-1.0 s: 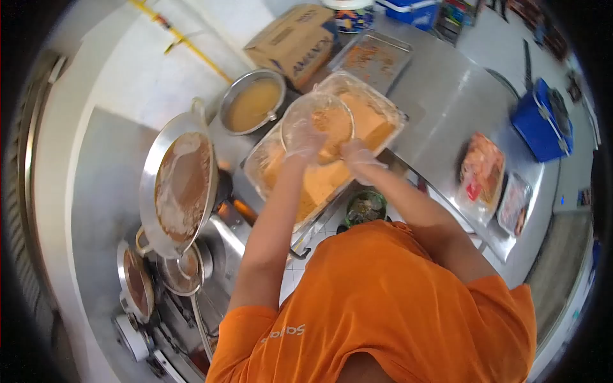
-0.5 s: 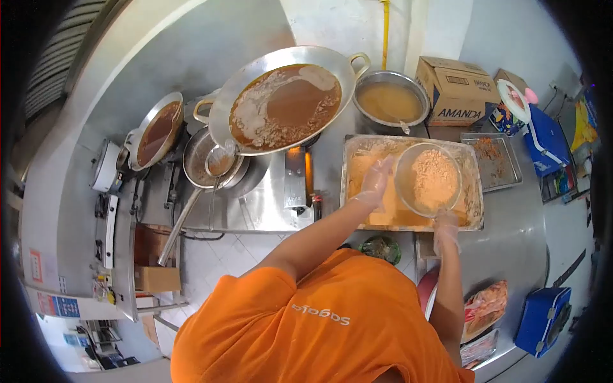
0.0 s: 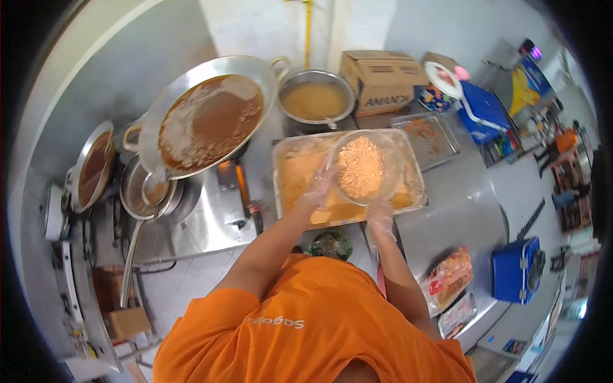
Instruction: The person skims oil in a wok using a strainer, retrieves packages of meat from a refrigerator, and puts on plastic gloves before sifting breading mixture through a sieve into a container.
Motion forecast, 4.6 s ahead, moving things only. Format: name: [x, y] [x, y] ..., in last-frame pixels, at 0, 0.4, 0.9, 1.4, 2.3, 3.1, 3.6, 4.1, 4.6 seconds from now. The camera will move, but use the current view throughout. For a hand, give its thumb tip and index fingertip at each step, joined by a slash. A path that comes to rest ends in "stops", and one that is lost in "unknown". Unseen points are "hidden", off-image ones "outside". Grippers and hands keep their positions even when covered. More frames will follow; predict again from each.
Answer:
round metal sieve: [363, 169] [370, 167] [370, 170] [368, 168] [349, 165] [354, 169] [352, 171] [352, 171] [373, 164]
left hand: [336, 165]/[326, 150] [345, 171]/[340, 149] [348, 170]/[340, 151] [352, 168]/[341, 153] [371, 174]/[361, 155] [355, 180]/[356, 159] [359, 186]/[363, 164] [371, 178]/[373, 159] [385, 183]/[374, 162]
right hand: [374, 199]/[373, 203] [385, 195]/[385, 201] [386, 199]/[386, 202] [383, 202]/[382, 201] [363, 194]/[359, 199] [361, 197]/[359, 201] [360, 199]/[360, 204] [370, 197]/[368, 205] [381, 198]/[378, 199]

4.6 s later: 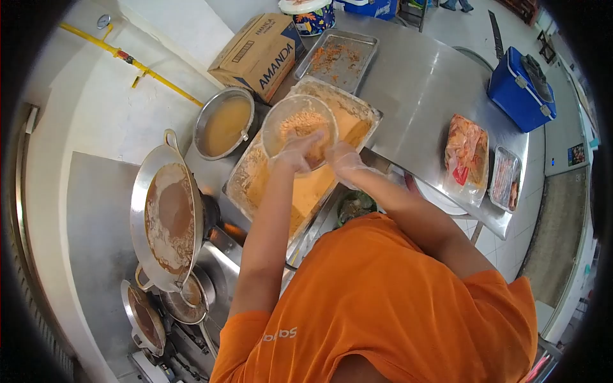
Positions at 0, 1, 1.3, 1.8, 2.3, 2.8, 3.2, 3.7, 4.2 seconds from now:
round metal sieve: [300, 133] [289, 160] [302, 154] [296, 161] [295, 158] stops
left hand: [322, 139]/[301, 130] [314, 141]/[300, 133] [312, 170]/[305, 150] [319, 151]/[301, 137] [317, 155]/[305, 141] [313, 145]/[296, 134] [317, 152]/[302, 141] [316, 146]/[302, 134] [314, 151]/[298, 126]
right hand: [333, 152]/[333, 154] [323, 166]/[330, 171] [331, 162]/[336, 168] [329, 165]/[334, 172] stops

